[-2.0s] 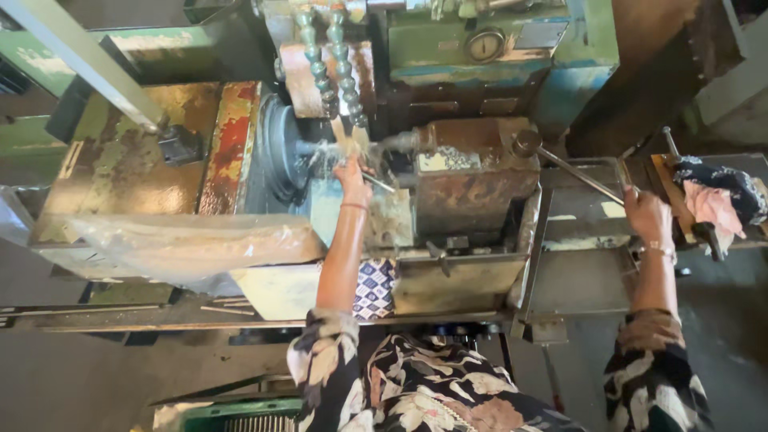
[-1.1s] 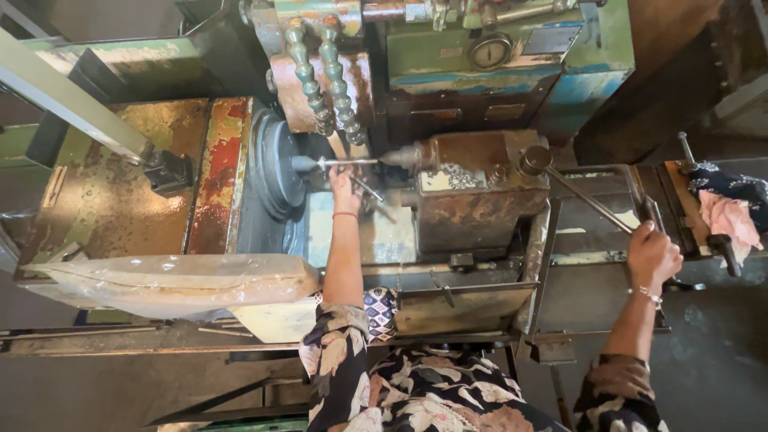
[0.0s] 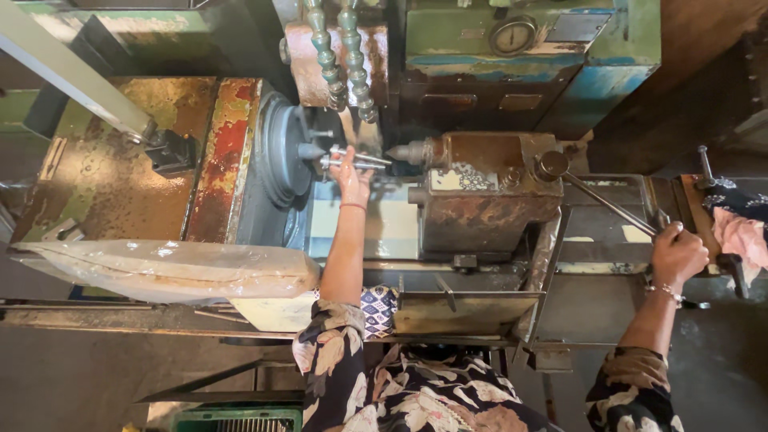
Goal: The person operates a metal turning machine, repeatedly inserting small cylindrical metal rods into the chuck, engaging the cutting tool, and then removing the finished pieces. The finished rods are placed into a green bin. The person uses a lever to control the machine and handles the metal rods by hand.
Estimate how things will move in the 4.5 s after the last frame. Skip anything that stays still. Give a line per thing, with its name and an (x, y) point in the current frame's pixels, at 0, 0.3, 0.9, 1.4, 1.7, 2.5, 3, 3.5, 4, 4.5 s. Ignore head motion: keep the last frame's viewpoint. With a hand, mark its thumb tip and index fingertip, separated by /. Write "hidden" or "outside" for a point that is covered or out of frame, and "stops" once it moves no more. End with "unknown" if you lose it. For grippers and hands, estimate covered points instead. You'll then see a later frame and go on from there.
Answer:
long steel lever: (610, 206) (610, 208) (609, 215) (614, 217) stops
slim steel rod: (358, 166) (353, 163) (352, 164) (351, 164) (353, 172) (267, 393) outside outside outside outside
ring-shaped steel drive clamp: (326, 162) (324, 165) (322, 168) (322, 169) (321, 171) (267, 389) outside outside outside outside
left hand: (352, 143)/(338, 147) (347, 143)/(331, 145) (342, 145)/(328, 147) (339, 146)/(327, 148) (340, 140)/(336, 146) (293, 382)/(286, 389) outside outside outside outside
right hand: (679, 222)/(674, 232) (674, 221)/(669, 234) (664, 235)/(660, 250) (667, 247)/(663, 257) (660, 302)/(646, 311) (512, 359)/(500, 359) outside outside outside outside

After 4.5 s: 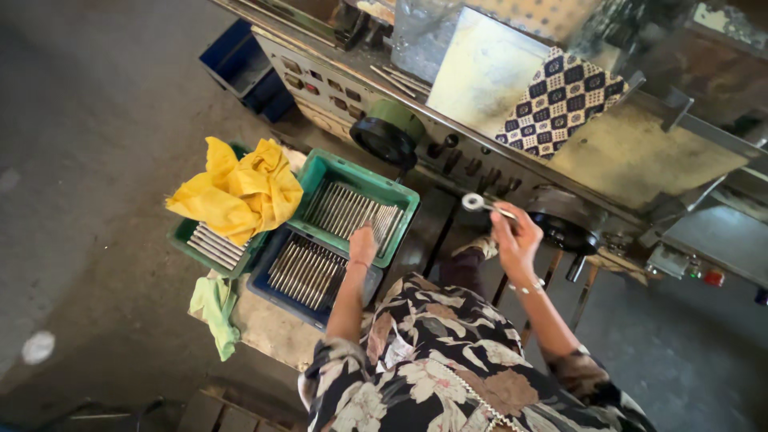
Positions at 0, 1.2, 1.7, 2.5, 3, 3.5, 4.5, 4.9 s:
slim steel rod: hidden (353, 289) (375, 245) (461, 234) (446, 239) (475, 216) (471, 219) (437, 244)
ring-shaped steel drive clamp: (475, 203) (492, 242) (475, 227) (461, 230) (465, 204) (479, 214) (476, 218) (458, 206)
small steel key wrench: hidden hidden hidden hidden (491, 222) (511, 233) (508, 243) (494, 229)
left hand: (377, 227)/(375, 222) (367, 289)/(359, 295) (379, 228)/(382, 240) (476, 245)/(471, 224) (483, 212)/(475, 213) (504, 222)/(493, 219) (500, 223)/(487, 224) (464, 206)/(460, 208)
right hand: (495, 213)/(497, 205) (508, 254)/(509, 247) (493, 237)/(493, 230) (490, 220)/(485, 238) (482, 229)/(497, 223) (504, 232)/(510, 229) (503, 260)/(492, 265) (488, 234)/(505, 243)

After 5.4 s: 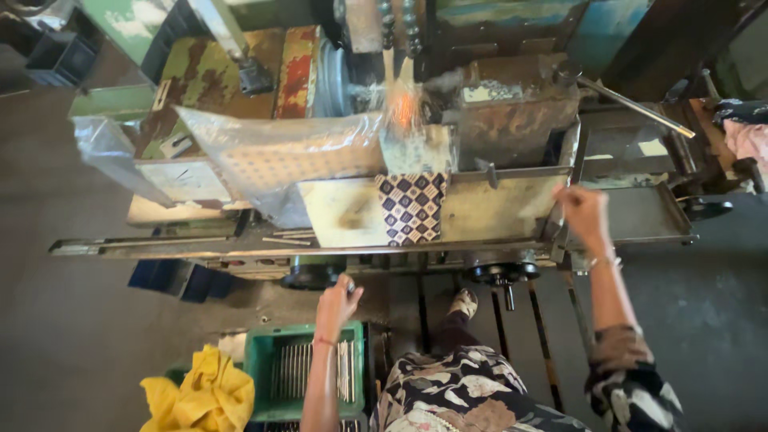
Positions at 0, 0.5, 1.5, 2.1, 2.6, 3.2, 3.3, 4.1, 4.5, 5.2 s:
slim steel rod: (348, 289) (420, 120) (419, 115) (419, 115) (419, 115) (417, 108) (420, 112) (416, 88) (402, 88) (400, 84)
ring-shaped steel drive clamp: (349, 284) hidden hidden hidden hidden (396, 95) (395, 94) (392, 84) (379, 87) (378, 86)
left hand: (363, 289)/(350, 285) (417, 95)/(419, 103) (400, 77)/(399, 74) (398, 79)/(397, 74) (402, 77)/(398, 76) (402, 80)/(391, 80) (404, 77)/(394, 81) (408, 77)/(392, 79) (395, 78)/(378, 83) (387, 76)/(374, 83)
right hand: (555, 192)/(557, 198) (684, 95)/(693, 104) (686, 109)/(681, 123) (685, 107)/(681, 121) (684, 106)/(681, 122) (680, 116)/(678, 134) (683, 109)/(680, 126) (690, 103)/(689, 117) (689, 100)/(687, 113) (681, 119)/(679, 140)

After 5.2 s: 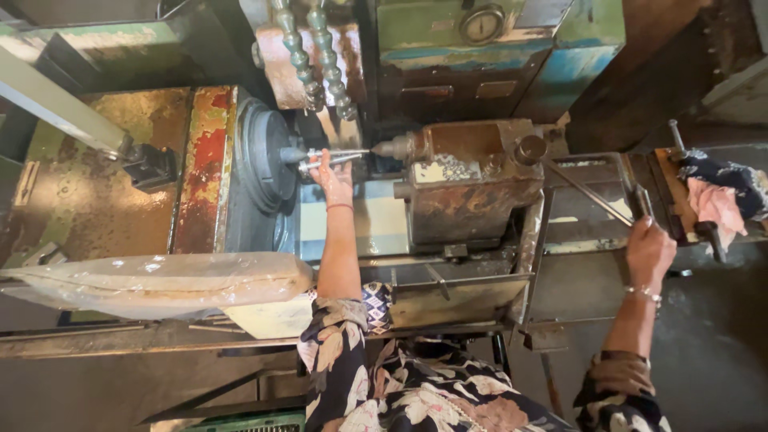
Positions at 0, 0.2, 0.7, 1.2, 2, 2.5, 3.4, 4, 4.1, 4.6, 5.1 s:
slim steel rod: (332, 162) (333, 160) (337, 214) (282, 395) outside outside outside hidden hidden hidden hidden
ring-shaped steel drive clamp: (304, 168) (304, 165) (333, 203) (280, 393) outside outside outside outside outside outside outside
left hand: (323, 144)/(309, 147) (324, 143)/(311, 146) (351, 207)/(355, 218) (294, 383)/(274, 394) outside outside outside outside outside outside outside
right hand: (647, 211)/(643, 229) (636, 225)/(645, 219) (565, 332)/(559, 334) (482, 337)/(466, 341) outside outside outside outside outside outside outside

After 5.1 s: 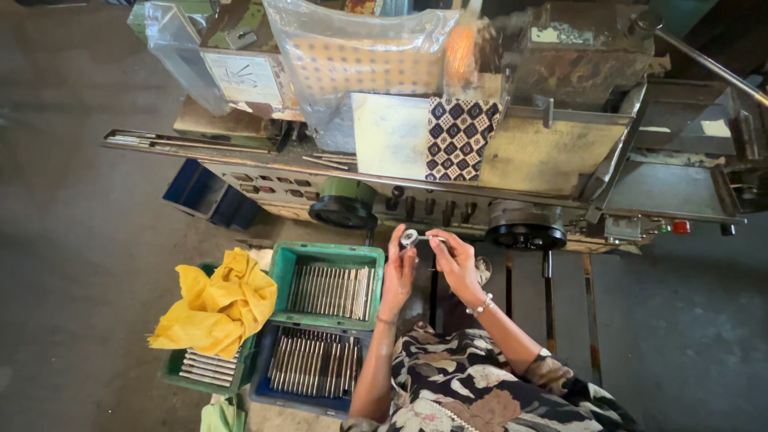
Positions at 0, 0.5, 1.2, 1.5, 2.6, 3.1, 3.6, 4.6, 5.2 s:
long steel lever: (714, 67) (714, 67) (714, 67) (714, 67) (714, 67) (714, 67) (714, 67) (696, 63) (694, 82)
slim steel rod: (406, 245) (420, 278) (401, 280) (408, 251) (417, 251) (401, 305) (338, 334) (472, 104) (481, 53)
ring-shaped steel drive clamp: (410, 238) (421, 276) (402, 242) (408, 247) (418, 249) (402, 264) (313, 322) (479, 59) hidden
small steel key wrench: hidden hidden (435, 248) (445, 255) (454, 258) (441, 271) (499, 267) hidden hidden
left hand: (408, 251)/(398, 231) (434, 286)/(425, 265) (421, 243)/(418, 245) (431, 244)/(420, 241) (442, 244)/(430, 247) (408, 262)/(406, 266) (306, 312)/(315, 322) (482, 66)/(479, 71) (468, 8)/(467, 6)
right hand: (434, 243)/(429, 237) (438, 252)/(444, 268) (427, 249)/(431, 239) (436, 255)/(442, 249) (455, 278)/(449, 286) (435, 279)/(450, 285) (489, 272)/(506, 285) (715, 64)/(721, 92) (754, 70)/(748, 100)

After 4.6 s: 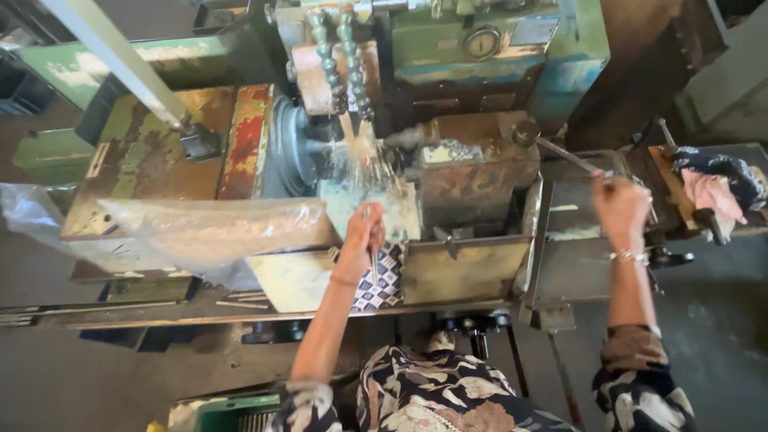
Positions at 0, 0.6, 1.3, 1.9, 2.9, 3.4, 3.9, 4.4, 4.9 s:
slim steel rod: hidden hidden (358, 144) (359, 147) (365, 151) (351, 150) (343, 152) (345, 234) (275, 396)
slim steel rod: (373, 250) (381, 175) (375, 169) (374, 164) (374, 147) (358, 143) stops
ring-shaped steel drive clamp: hidden hidden hidden (334, 148) (340, 145) (327, 153) (327, 148) (344, 223) (274, 392)
ring-shaped steel drive clamp: (368, 212) hidden hidden hidden (351, 140) (335, 144) stops
left hand: (375, 211)/(376, 212) (359, 135)/(358, 131) (354, 140)/(353, 133) (359, 139)/(350, 135) (364, 134)/(351, 136) (348, 135)/(333, 138) (347, 126)/(334, 131) (365, 229)/(361, 234) (287, 381)/(278, 389)
right hand: (592, 177)/(605, 198) (628, 167)/(631, 191) (636, 172)/(634, 189) (630, 180)/(631, 200) (642, 168)/(641, 180) (630, 182)/(632, 200) (635, 262)/(620, 274) (557, 317)/(549, 320) (370, 359)/(366, 360)

